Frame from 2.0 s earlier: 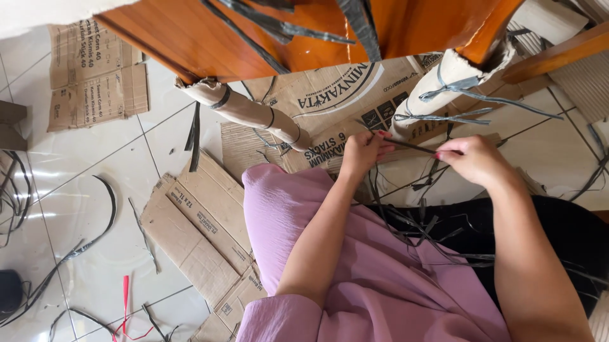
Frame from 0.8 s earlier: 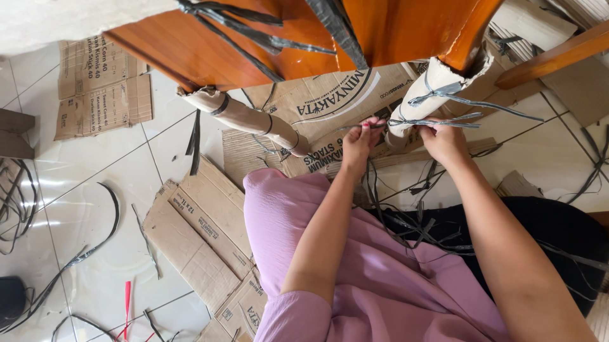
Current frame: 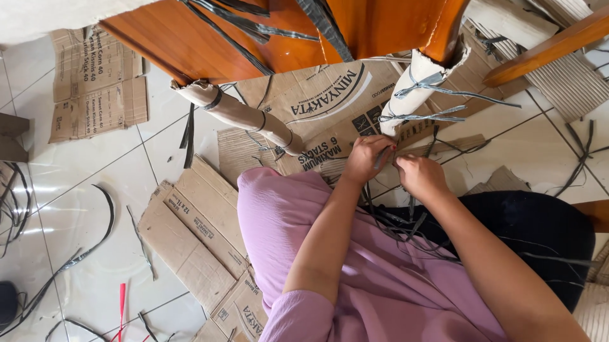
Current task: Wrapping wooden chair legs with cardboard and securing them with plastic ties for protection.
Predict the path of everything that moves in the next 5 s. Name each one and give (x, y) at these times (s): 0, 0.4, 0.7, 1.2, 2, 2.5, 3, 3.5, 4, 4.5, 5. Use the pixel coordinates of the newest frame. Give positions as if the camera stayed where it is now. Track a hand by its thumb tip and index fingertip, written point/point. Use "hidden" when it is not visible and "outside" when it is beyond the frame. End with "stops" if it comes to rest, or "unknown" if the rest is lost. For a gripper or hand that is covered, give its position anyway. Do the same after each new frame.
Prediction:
dark plastic tie: (388, 154) (389, 148) (389, 142) (384, 141) (384, 155) (389, 151) (399, 149) (395, 152) (400, 151) (397, 156) (395, 154)
left hand: (393, 146)/(394, 147) (388, 150)/(391, 152) (390, 152)/(389, 155) (380, 142)/(381, 142) (378, 153)/(380, 152) (356, 142)/(359, 140) (391, 150)/(389, 147) (398, 149)/(394, 144) (399, 145)/(397, 144) (402, 147)/(394, 146) (396, 150)/(392, 148)
right hand: (401, 165)/(399, 169) (391, 163)/(388, 158) (396, 158)/(387, 149) (397, 152)/(390, 150) (389, 158)/(387, 156) (411, 142)/(409, 140) (409, 147)/(408, 144) (392, 168)/(393, 165) (407, 156)/(409, 153) (400, 156)/(404, 153) (402, 150)/(402, 145)

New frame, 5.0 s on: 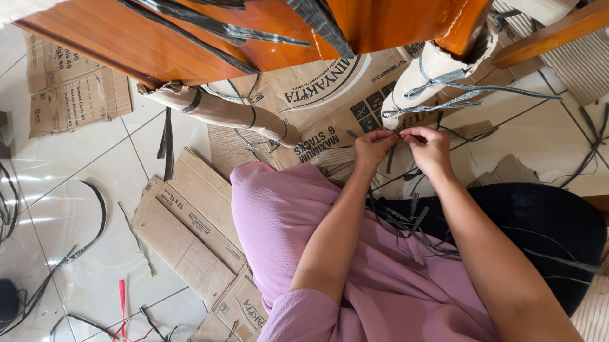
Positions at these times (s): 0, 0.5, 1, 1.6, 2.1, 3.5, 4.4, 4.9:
dark plastic tie: (396, 141) (394, 138) (394, 135) (396, 136) (395, 139) (394, 143) (396, 131) (391, 124)
left hand: (397, 137)/(392, 134) (397, 138)/(392, 133) (396, 138)/(391, 134) (396, 135)/(391, 133) (392, 136)/(391, 135) (384, 133)/(387, 136) (370, 128)/(369, 123) (369, 174)/(367, 168)
right hand: (404, 137)/(403, 131) (399, 134)/(398, 129) (398, 134)/(403, 124) (400, 134)/(403, 126) (395, 134)/(403, 123) (404, 150)/(401, 156) (425, 136)/(425, 148) (390, 172)/(389, 167)

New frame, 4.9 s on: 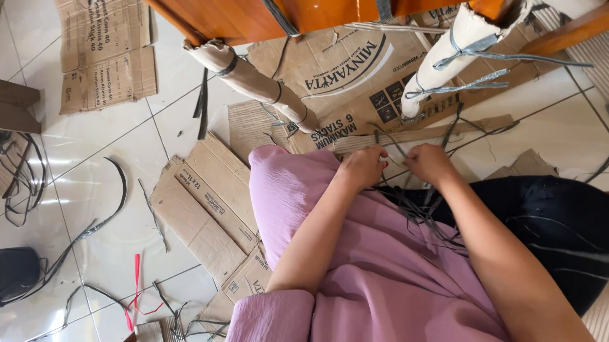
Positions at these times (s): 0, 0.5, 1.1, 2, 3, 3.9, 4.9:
orange wooden chair: (304, 14) (304, 14) outside outside outside outside (289, 2)
gray plastic tie: (395, 144) (416, 127) (391, 80) (321, 108) (373, 37) (436, 82) (456, 154)
left hand: (385, 162)/(383, 157) (346, 149)/(334, 129) (282, 92)/(267, 87) (261, 89)/(261, 71) (274, 124)/(263, 113) (272, 111)/(258, 107) (327, 110)/(272, 113)
right hand: (405, 163)/(405, 158) (429, 110)/(441, 91) (412, 103)/(419, 110) (333, 112)/(339, 122) (385, 57)/(384, 50) (402, 38)/(416, 36) (481, 138)/(477, 147)

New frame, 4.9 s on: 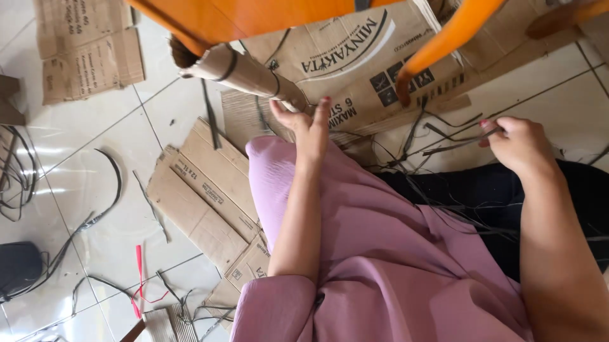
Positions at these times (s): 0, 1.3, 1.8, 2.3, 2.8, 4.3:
gray plastic tie: (462, 143) (498, 171) outside outside outside outside
left hand: (329, 101)/(271, 105) (473, 179)/(496, 169) outside outside outside (554, 135)/(574, 110)
right hand: (488, 125)/(484, 134) (507, 157)/(518, 169) outside outside outside outside

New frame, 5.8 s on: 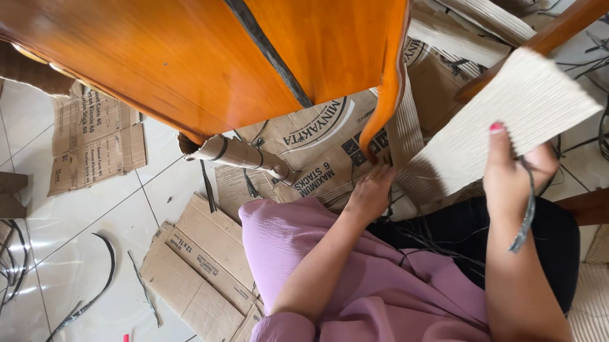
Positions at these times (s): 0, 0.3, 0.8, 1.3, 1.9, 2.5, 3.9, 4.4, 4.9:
gray plastic tie: (530, 199) (483, 208) (414, 174) (382, 169) (361, 156) (366, 150) (363, 134) (457, 143) (449, 144)
pale corrugated cardboard strip: (495, 123) (498, 116) (413, 99) (402, 109) (390, 117) (399, 102) (397, 105) (393, 109) (392, 111)
left hand: (379, 188)/(396, 170) (404, 187)/(397, 141) (364, 150)/(371, 138) (368, 149)/(360, 143) (362, 140)/(357, 139) (365, 144)/(359, 128) (381, 124)/(385, 99) (373, 116)/(386, 98) (373, 117)/(385, 102)
right hand: (495, 126)/(503, 119) (496, 127)/(513, 117) (381, 148)/(414, 106) (364, 139)/(407, 106) (355, 133)/(407, 110) (358, 120)/(400, 97) (368, 106)/(394, 87) (413, 110)/(415, 101) (466, 118)/(460, 110)

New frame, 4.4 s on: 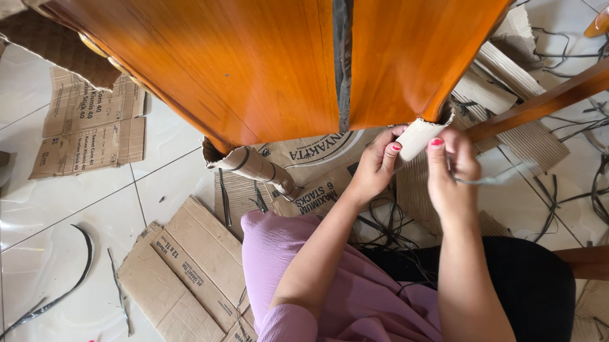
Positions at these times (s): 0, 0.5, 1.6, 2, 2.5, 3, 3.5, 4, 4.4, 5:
gray plastic tie: (481, 181) (466, 179) (445, 141) (373, 147) (398, 139) (415, 156) (455, 193) (484, 179) (471, 178) (452, 159)
pale corrugated cardboard strip: (416, 139) (415, 141) (406, 149) (410, 142) (418, 137) (419, 142) (422, 136) (429, 136) (416, 141) (416, 141)
left hand: (396, 142)/(409, 127) (398, 144)/(408, 130) (401, 143)/(411, 126) (402, 137)/(404, 129) (389, 150)/(392, 147) (416, 173)/(428, 173) (407, 158)/(421, 148) (421, 160)/(431, 154) (417, 150)/(421, 149) (400, 138)/(402, 139)
right hand: (440, 142)/(441, 134) (485, 156)/(480, 148) (424, 151)/(450, 155) (417, 142)/(440, 153) (411, 130)/(431, 117) (404, 136)/(444, 125) (445, 145)/(438, 126) (447, 143)/(430, 138) (445, 142)/(430, 146) (434, 140)/(432, 135)

